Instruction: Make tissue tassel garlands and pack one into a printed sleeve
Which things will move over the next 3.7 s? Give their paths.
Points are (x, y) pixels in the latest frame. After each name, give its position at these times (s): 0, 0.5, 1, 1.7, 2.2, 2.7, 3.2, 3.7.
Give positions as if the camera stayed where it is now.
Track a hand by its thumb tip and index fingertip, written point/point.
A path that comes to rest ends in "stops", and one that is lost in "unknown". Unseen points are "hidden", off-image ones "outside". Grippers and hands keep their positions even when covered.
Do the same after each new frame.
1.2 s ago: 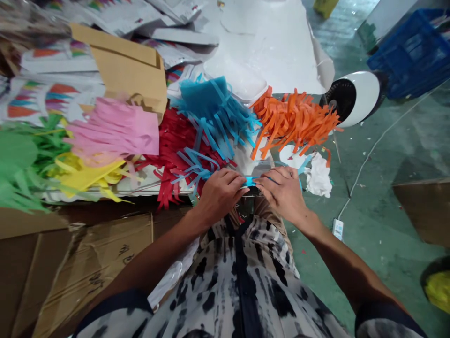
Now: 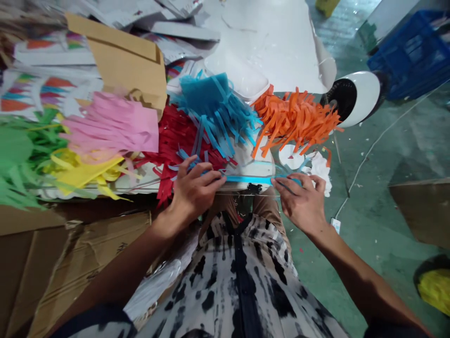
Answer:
blue fringed tissue tassel: (249, 178) (255, 178) (251, 178) (253, 178) (249, 193) (258, 200) (268, 206) (261, 193)
left hand: (219, 182)/(230, 181) (247, 181)/(246, 182) (246, 178)/(244, 180) (243, 181)/(249, 179) (245, 200)/(248, 197) (243, 210)/(245, 199) (271, 216)/(264, 217) (267, 199)/(258, 198)
right hand: (278, 190)/(267, 182) (266, 185)/(261, 178) (259, 181)/(260, 179) (266, 178)/(260, 176) (254, 198)/(249, 195) (286, 196)/(281, 198) (282, 204)/(273, 206) (264, 184)/(259, 181)

